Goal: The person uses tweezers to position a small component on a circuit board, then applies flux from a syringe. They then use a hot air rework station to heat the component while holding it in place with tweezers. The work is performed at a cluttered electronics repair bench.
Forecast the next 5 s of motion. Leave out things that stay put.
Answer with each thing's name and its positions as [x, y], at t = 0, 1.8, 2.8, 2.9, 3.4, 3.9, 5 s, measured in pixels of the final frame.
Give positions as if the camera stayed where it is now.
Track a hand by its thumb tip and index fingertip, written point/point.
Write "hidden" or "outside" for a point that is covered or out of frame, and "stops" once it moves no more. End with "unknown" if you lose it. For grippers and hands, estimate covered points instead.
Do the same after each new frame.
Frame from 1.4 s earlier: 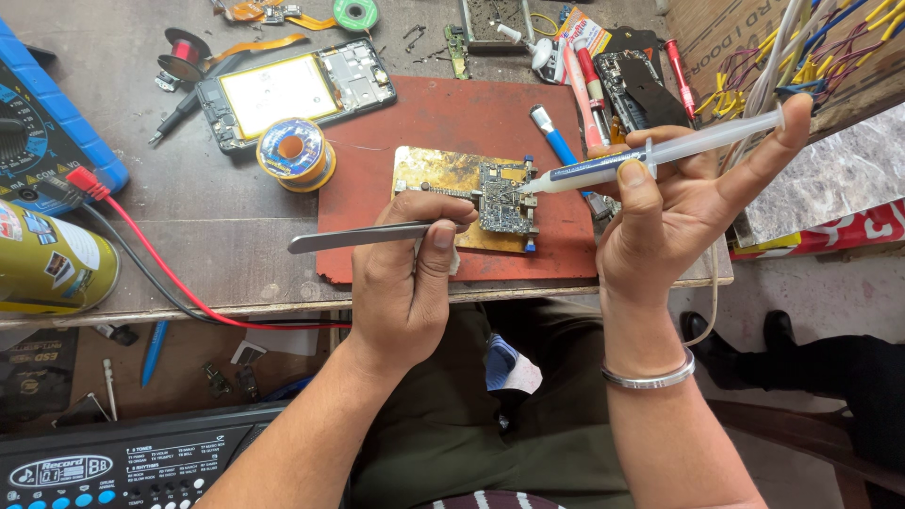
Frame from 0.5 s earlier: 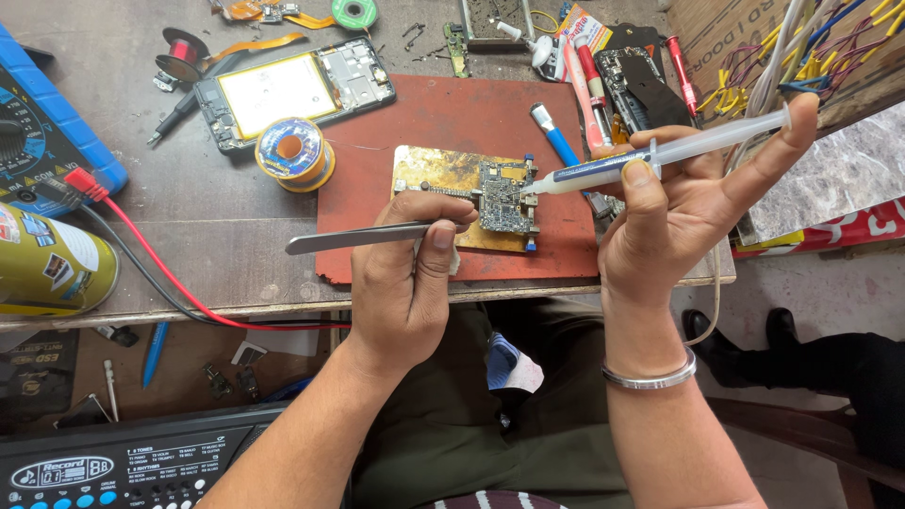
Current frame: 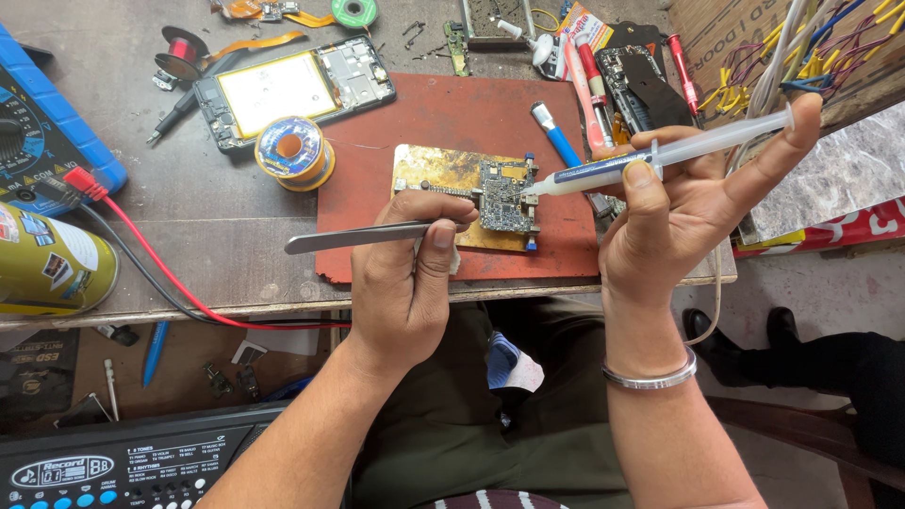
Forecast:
flux syringe: [656, 156] [657, 157] [653, 156] [652, 156] [655, 156] [653, 160] [508, 144]
metal tweezers: [383, 232] [385, 232] [385, 233] [385, 233] [385, 232] [385, 233] [403, 253]
left hand: [448, 220]/[466, 211] [447, 220]/[466, 210] [448, 219]/[467, 209] [447, 220]/[466, 209] [449, 220]/[467, 211] [448, 219]/[467, 210] [447, 246]/[464, 234]
right hand: [639, 164]/[802, 126] [639, 166]/[806, 125] [633, 168]/[802, 128] [632, 169]/[800, 128] [633, 169]/[801, 130] [634, 170]/[806, 130] [512, 136]/[502, 114]

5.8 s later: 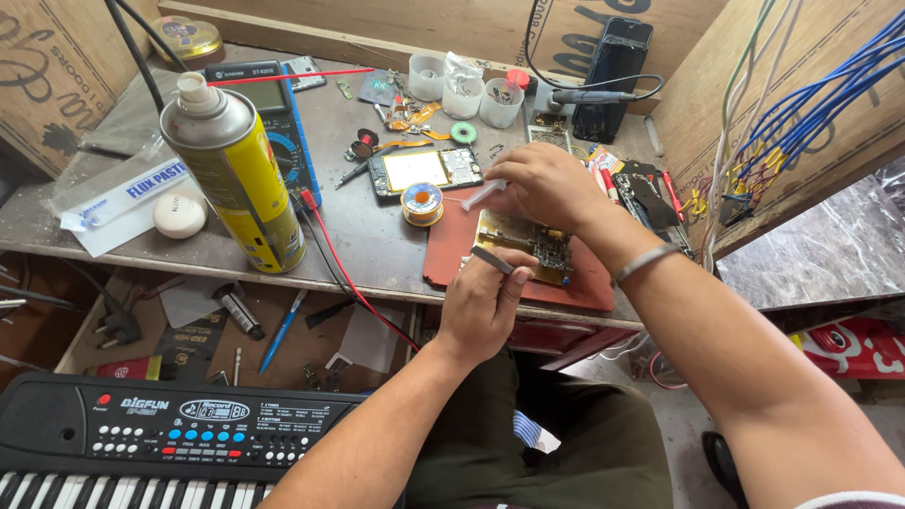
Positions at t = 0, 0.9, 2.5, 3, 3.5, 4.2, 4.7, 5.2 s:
metal tweezers: [499, 264] [611, 307] [620, 281] [620, 286] [614, 273] [581, 249] [578, 248] [628, 281]
yellow spray can: [239, 180] [239, 180] hidden hidden outside outside outside hidden
left hand: [524, 267]/[530, 263] [556, 319]/[551, 310] unknown
right hand: [510, 188]/[488, 175] [594, 301]/[578, 289] [590, 257]/[597, 247] [587, 251]/[595, 243] [588, 240]/[602, 228] [562, 221]/[571, 211] [572, 224]/[583, 209] [597, 250]/[607, 241]

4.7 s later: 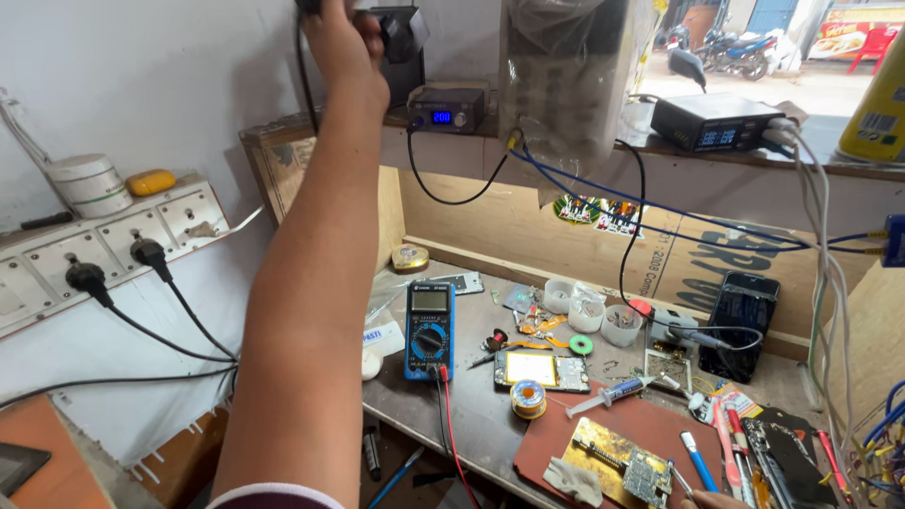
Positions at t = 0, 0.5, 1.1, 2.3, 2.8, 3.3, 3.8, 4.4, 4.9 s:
metal tweezers: [687, 489] outside outside outside outside outside outside stops
black hot air gun: [371, 25] [470, 188] [614, 424] [606, 358] [635, 374] [645, 380] [648, 387] [653, 396] [655, 398]
right hand: [680, 459]/[694, 446] [698, 495]/[711, 488] [724, 492]/[736, 494] outside/[757, 508] outside/[756, 495] outside/[746, 494] outside/[741, 493] stops

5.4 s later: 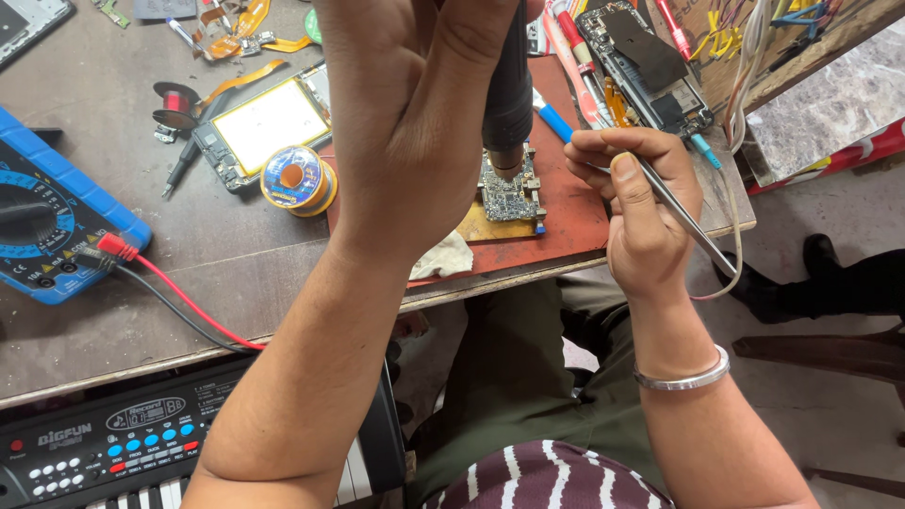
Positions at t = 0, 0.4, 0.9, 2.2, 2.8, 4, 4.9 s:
black hot air gun: [509, 71] [514, 74] [512, 80] [509, 78] [515, 81] [527, 87] [531, 98]
left hand: outside/[507, 30] outside outside outside/[479, 14] [503, 1]/[495, 12] [517, 2]/[499, 7] [541, 11]/[513, 10]
right hand: [627, 156]/[612, 136] [626, 155]/[611, 137] [625, 156]/[608, 138] [633, 155]/[643, 142] [626, 158]/[635, 148] [615, 161]/[625, 150] [616, 161]/[627, 150]

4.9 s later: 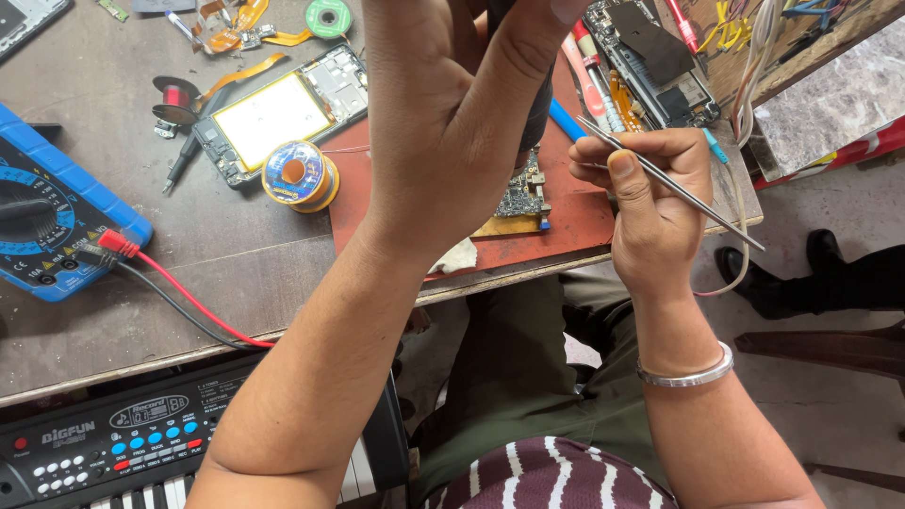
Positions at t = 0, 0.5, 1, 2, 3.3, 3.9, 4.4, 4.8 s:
left hand: outside [572, 6]/[533, 1] [568, 9]/outside [569, 4]/outside outside [563, 5]/outside [561, 5]/outside outside

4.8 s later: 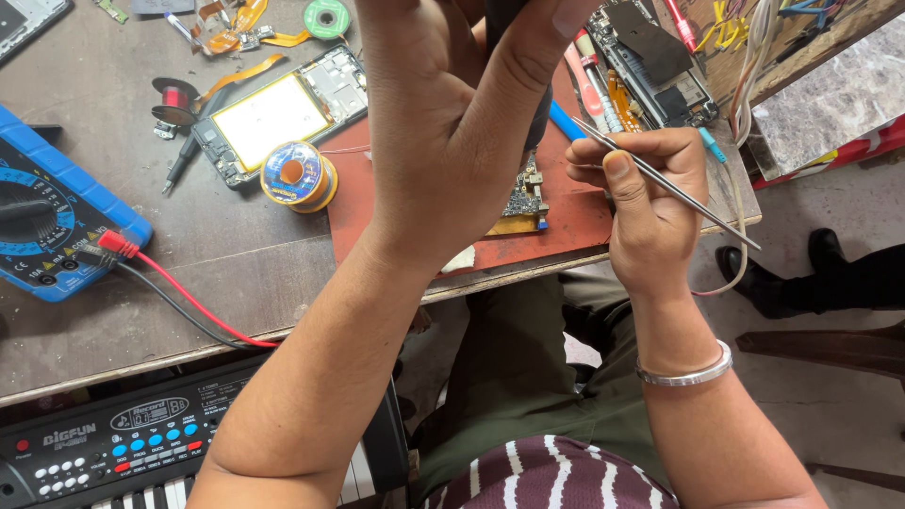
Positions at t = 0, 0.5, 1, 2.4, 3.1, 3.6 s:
metal tweezers: [666, 184] [666, 184] [667, 184] [631, 195] stops
right hand: [616, 155]/[628, 145] [617, 155]/[628, 145] [616, 156]/[628, 149] [578, 175]/[592, 158] stops

